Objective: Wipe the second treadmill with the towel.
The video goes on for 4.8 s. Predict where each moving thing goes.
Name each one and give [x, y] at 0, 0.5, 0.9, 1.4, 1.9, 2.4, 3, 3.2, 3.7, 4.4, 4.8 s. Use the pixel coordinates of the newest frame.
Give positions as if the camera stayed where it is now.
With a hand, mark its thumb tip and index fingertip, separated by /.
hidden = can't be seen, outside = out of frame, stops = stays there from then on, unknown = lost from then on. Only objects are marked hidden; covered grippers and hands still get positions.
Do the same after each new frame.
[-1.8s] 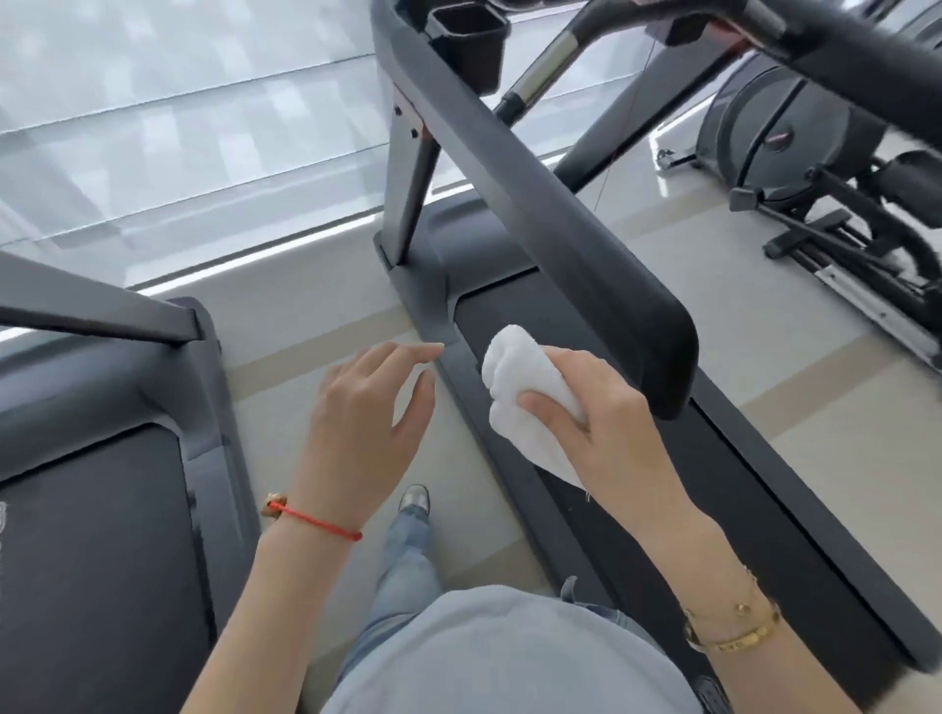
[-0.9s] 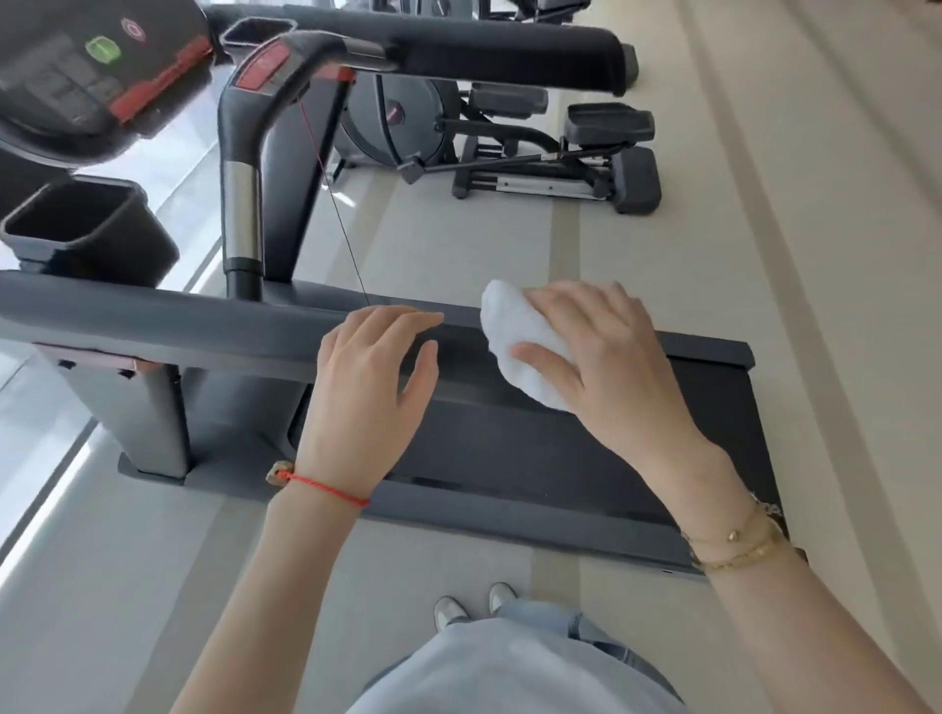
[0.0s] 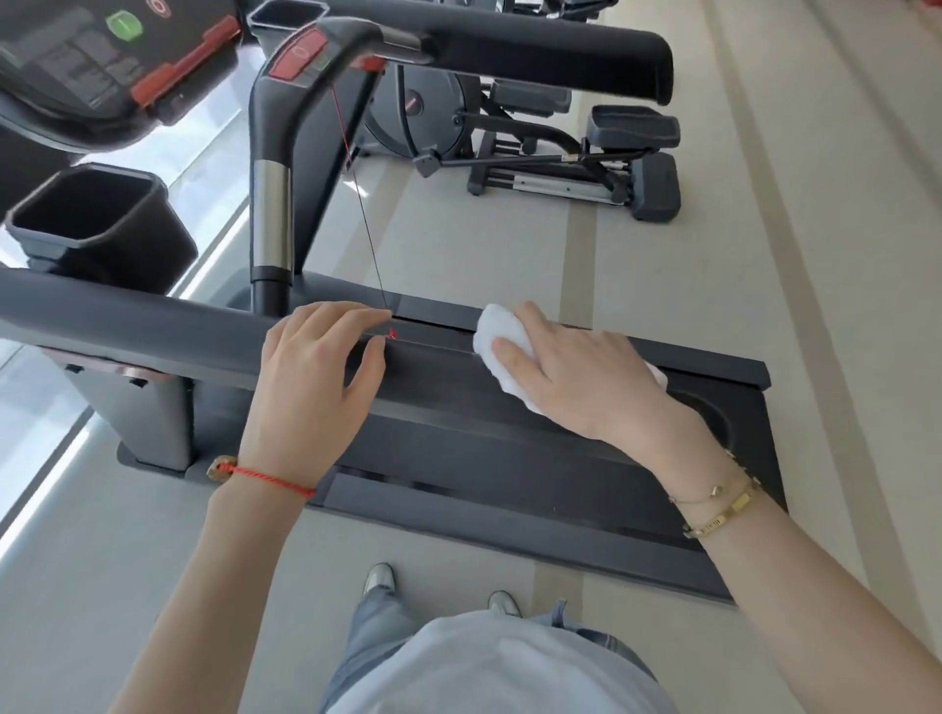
white towel: [506, 342] [383, 324] [318, 309] [287, 321] [520, 370] [702, 398] [636, 366] [564, 359] [335, 323] [81, 280] [24, 265]
left hand: [370, 344]/[383, 320] [209, 299]/[229, 289] [198, 300]/[226, 302] [233, 310]/[258, 309] [395, 346]/[410, 343] [547, 374]/[552, 372] [540, 368]/[546, 366] [480, 355]/[489, 356] [240, 316]/[261, 311] outside/[22, 259] outside/[9, 262]
right hand: [504, 337]/[519, 329] [385, 322]/[404, 311] [318, 303]/[355, 317] [286, 321]/[318, 299] [519, 372]/[545, 346] [715, 389]/[707, 388] [646, 360]/[658, 392] [576, 356]/[591, 349] [334, 320]/[371, 302] [68, 287]/[123, 257] [4, 272]/[74, 247]

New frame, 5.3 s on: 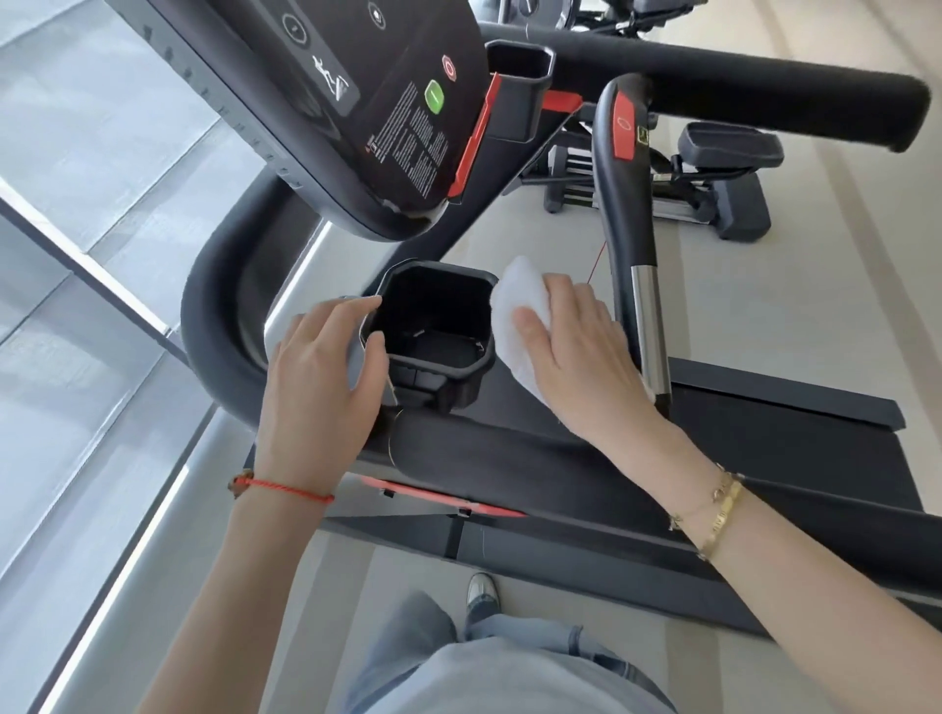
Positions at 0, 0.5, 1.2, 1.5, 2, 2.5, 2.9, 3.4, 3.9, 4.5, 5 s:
white towel: [515, 317] [455, 266] [486, 284] [443, 268] [487, 293] [493, 310] [491, 294] [457, 337] [418, 347] [446, 344] [471, 321]
left hand: [371, 336]/[376, 303] [392, 311]/[383, 271] [395, 308]/[387, 267] [394, 308]/[387, 269] [393, 308]/[389, 270] [392, 307]/[390, 270] [392, 308]/[393, 272] [382, 304]/[387, 273] [358, 318]/[374, 285] [363, 316]/[374, 286] [386, 311]/[379, 278]
right hand: [523, 309]/[533, 290] [442, 272]/[448, 247] [467, 282]/[488, 276] [439, 269]/[446, 246] [474, 287]/[502, 271] [475, 310]/[509, 273] [474, 288]/[497, 282] [467, 363]/[460, 324] [425, 356]/[415, 332] [447, 349]/[446, 311] [476, 313]/[490, 267]

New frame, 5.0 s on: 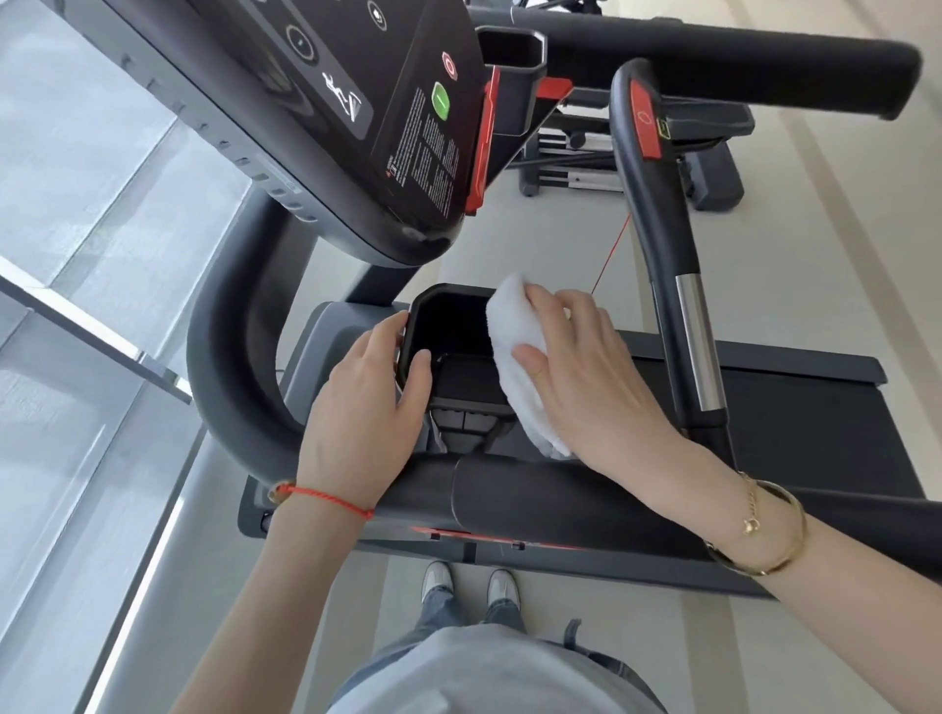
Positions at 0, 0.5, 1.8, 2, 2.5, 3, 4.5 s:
white towel: [515, 353] [517, 356] [479, 315] [493, 320] [509, 350] [512, 352] [458, 363]
right hand: [523, 346]/[528, 291] [505, 329]/[506, 273] [476, 312]/[471, 275] [483, 318]/[480, 279] [494, 355]/[510, 280] [497, 355]/[526, 280] [447, 366]/[438, 335]

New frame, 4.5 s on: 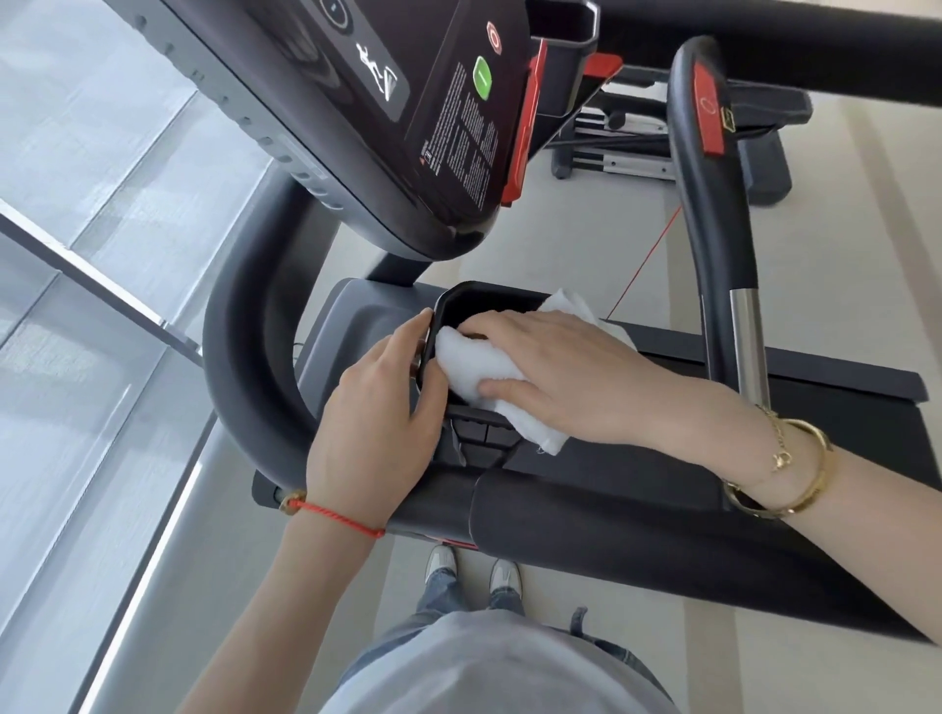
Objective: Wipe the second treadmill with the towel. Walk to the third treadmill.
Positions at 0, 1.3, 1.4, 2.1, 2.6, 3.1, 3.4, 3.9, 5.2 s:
white towel: [483, 371] [520, 392] [539, 374] [551, 321] [539, 327] [560, 354] [523, 376] [524, 448] outside
left hand: [434, 364]/[432, 310] [428, 361]/[432, 308] [429, 360]/[430, 308] [434, 358]/[435, 305] [435, 359]/[438, 310] [433, 361]/[437, 312] [438, 365]/[431, 311] [424, 404]/[435, 354] outside
right hand: [472, 375]/[464, 340] [533, 407]/[517, 381] [550, 384]/[535, 347] [531, 314]/[531, 271] [518, 331]/[523, 271] [536, 357]/[566, 293] [526, 396]/[519, 337] [518, 467]/[513, 406] outside

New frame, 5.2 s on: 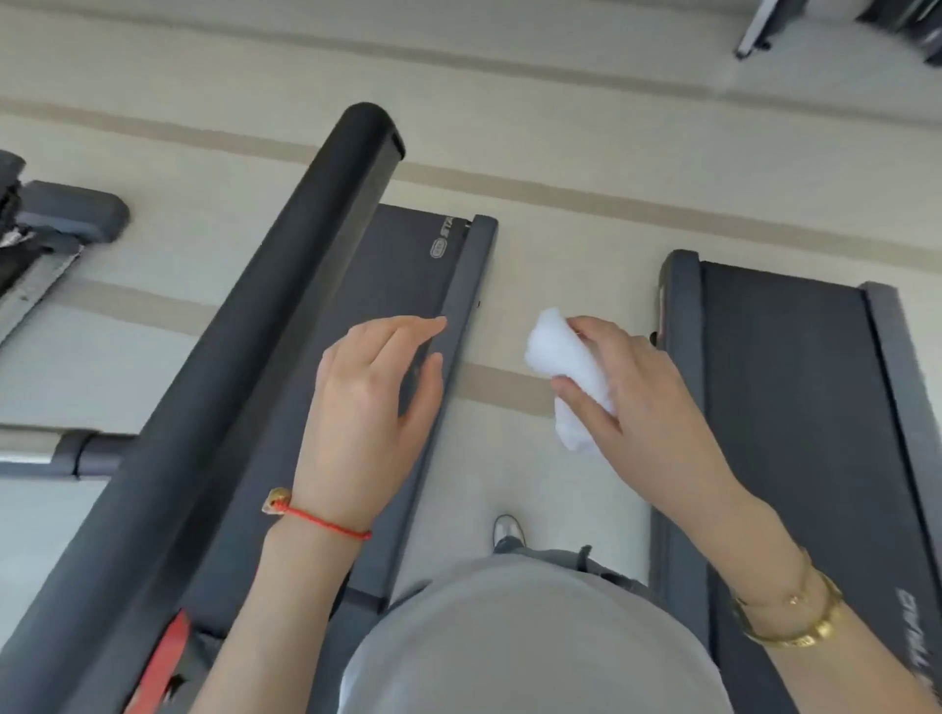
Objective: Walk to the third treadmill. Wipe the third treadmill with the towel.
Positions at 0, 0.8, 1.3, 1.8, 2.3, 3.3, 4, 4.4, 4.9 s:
white towel: [568, 365] [834, 236] outside outside outside outside outside outside outside
left hand: [426, 362]/[436, 329] [702, 178]/[716, 173] [847, 150]/[871, 152] outside outside outside stops
right hand: [561, 376]/[567, 333] [829, 228]/[847, 223] outside outside outside outside outside outside outside

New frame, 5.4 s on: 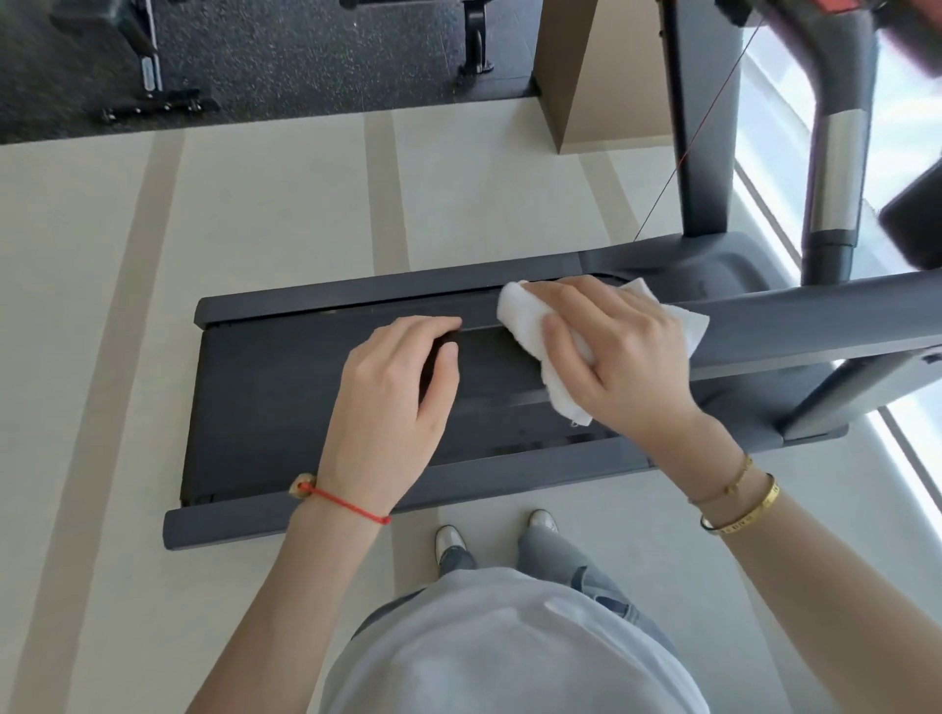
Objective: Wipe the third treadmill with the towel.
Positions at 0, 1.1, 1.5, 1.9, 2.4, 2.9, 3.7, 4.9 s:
white towel: [540, 336] [634, 325] [635, 326] [475, 345] [470, 345] [638, 324] [903, 298] [936, 303]
left hand: [441, 345]/[455, 327] [539, 314]/[546, 320] [501, 336]/[507, 320] [415, 355]/[421, 327] [418, 355]/[421, 330] [585, 327]/[586, 317] [852, 274]/[829, 290] [853, 280]/[828, 296]
right hand: [563, 300]/[536, 288] [658, 289]/[626, 297] [644, 282]/[642, 300] [493, 311]/[487, 312] [482, 297]/[489, 321] [669, 287]/[639, 285] [939, 245]/[914, 278] outside/[941, 267]

